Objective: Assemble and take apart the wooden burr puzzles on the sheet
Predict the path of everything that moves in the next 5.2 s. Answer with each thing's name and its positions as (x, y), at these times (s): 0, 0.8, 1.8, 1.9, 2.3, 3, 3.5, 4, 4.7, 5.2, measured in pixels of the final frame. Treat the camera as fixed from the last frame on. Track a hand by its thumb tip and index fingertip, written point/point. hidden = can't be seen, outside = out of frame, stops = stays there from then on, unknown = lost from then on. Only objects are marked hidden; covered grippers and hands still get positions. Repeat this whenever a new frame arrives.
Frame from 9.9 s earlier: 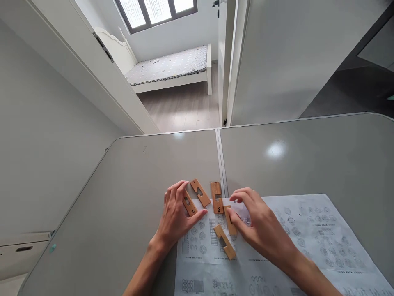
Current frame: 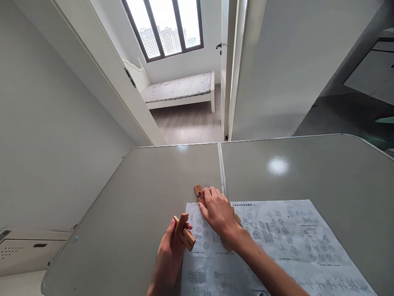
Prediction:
flat reddish slotted wooden piece: (180, 228) (191, 192) (209, 190) (209, 190) hidden hidden hidden hidden hidden hidden
flat reddish slotted wooden piece: (199, 193) (211, 174) (216, 188) (216, 187) (212, 183) (211, 185) (202, 188) (202, 190) (200, 189) (198, 189)
flat reddish notched wooden piece: (186, 235) (194, 202) (210, 201) (210, 200) (208, 199) (206, 199) (205, 203) (204, 206) stops
left hand: (175, 220)/(186, 219) (188, 187)/(194, 190) (210, 180)/(215, 195) (210, 179)/(214, 195) (207, 178)/(212, 193) (207, 180)/(210, 194) (208, 185)/(208, 197) (207, 187)/(204, 198) (209, 187)/(203, 202) (206, 185)/(203, 201)
right hand: (202, 202)/(203, 200) (215, 158)/(216, 171) (209, 175)/(213, 189) (208, 175)/(211, 190) (204, 176)/(211, 192) (200, 178)/(216, 190) (195, 184)/(213, 193) (194, 186)/(212, 193) (193, 188)/(209, 196) (192, 186)/(203, 195)

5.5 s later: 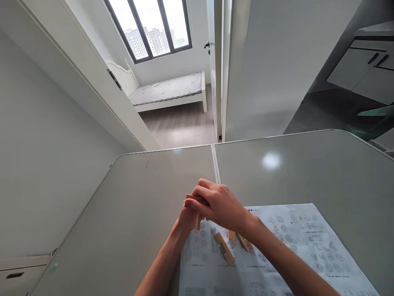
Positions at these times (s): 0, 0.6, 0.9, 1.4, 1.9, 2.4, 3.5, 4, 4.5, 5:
flat reddish slotted wooden piece: hidden hidden (201, 192) (199, 194) (200, 189) (201, 189) (201, 195) (246, 197) (291, 213) (281, 207)
flat reddish slotted wooden piece: (192, 197) (195, 198) (194, 199) (193, 199) (194, 194) (197, 193) (203, 193) (248, 195) (291, 217) (282, 207)
flat reddish notched wooden piece: (198, 220) (199, 217) (199, 215) (199, 215) (200, 197) (202, 196) (205, 191) (251, 193) (292, 218) (281, 211)
right hand: (186, 201)/(195, 206) (188, 200)/(187, 189) (186, 200)/(191, 183) (184, 201)/(190, 191) (186, 198)/(195, 180) (188, 201)/(197, 181) (193, 204)/(199, 187) (240, 205)/(244, 188) (288, 223)/(294, 206) (274, 215)/(282, 197)

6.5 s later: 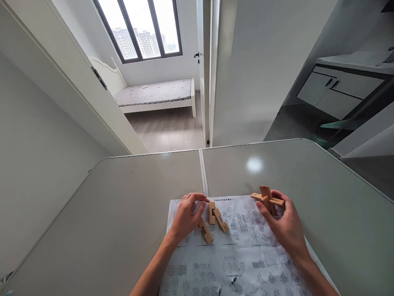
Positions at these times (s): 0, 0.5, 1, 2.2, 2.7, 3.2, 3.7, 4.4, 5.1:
light notched wooden bar: (221, 220) (221, 220) (221, 220) (225, 226) (230, 227) (231, 224) (233, 217) (235, 218) (240, 216)
light notched wooden bar: (205, 231) (205, 231) (205, 231) (207, 234) (203, 226) (190, 196) (195, 196) (205, 205) (220, 206)
left hand: (203, 202)/(207, 201) (203, 202)/(206, 203) (203, 201)/(203, 206) (215, 218)/(206, 230) (202, 204)/(197, 225) (186, 191)/(190, 201) (198, 196)/(198, 197) (201, 199)/(206, 202) (217, 210)/(222, 203)
right hand: (259, 203)/(272, 193) (261, 202)/(273, 192) (268, 213)/(271, 211) (234, 236)/(228, 230) (233, 238)/(234, 236) (234, 235)/(235, 233) (237, 227)/(236, 220) (236, 229)/(238, 225) (244, 229)/(243, 221)

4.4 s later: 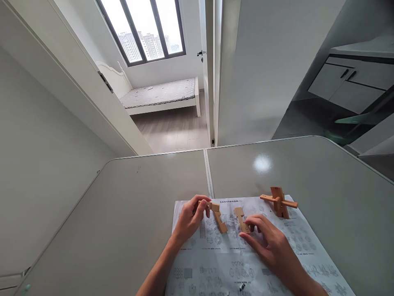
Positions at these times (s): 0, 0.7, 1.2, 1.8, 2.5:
light notched wooden bar: (210, 206) (225, 209) (238, 224) (238, 227) (244, 240)
left hand: (205, 201)/(211, 204) (222, 213)/(228, 205) (243, 236)/(243, 229) (246, 245)/(240, 215) (249, 260)/(242, 225)
right hand: (243, 233)/(245, 228) (251, 233)/(250, 225) (253, 232)/(244, 222) (253, 234)/(245, 225) (258, 229)/(251, 220)

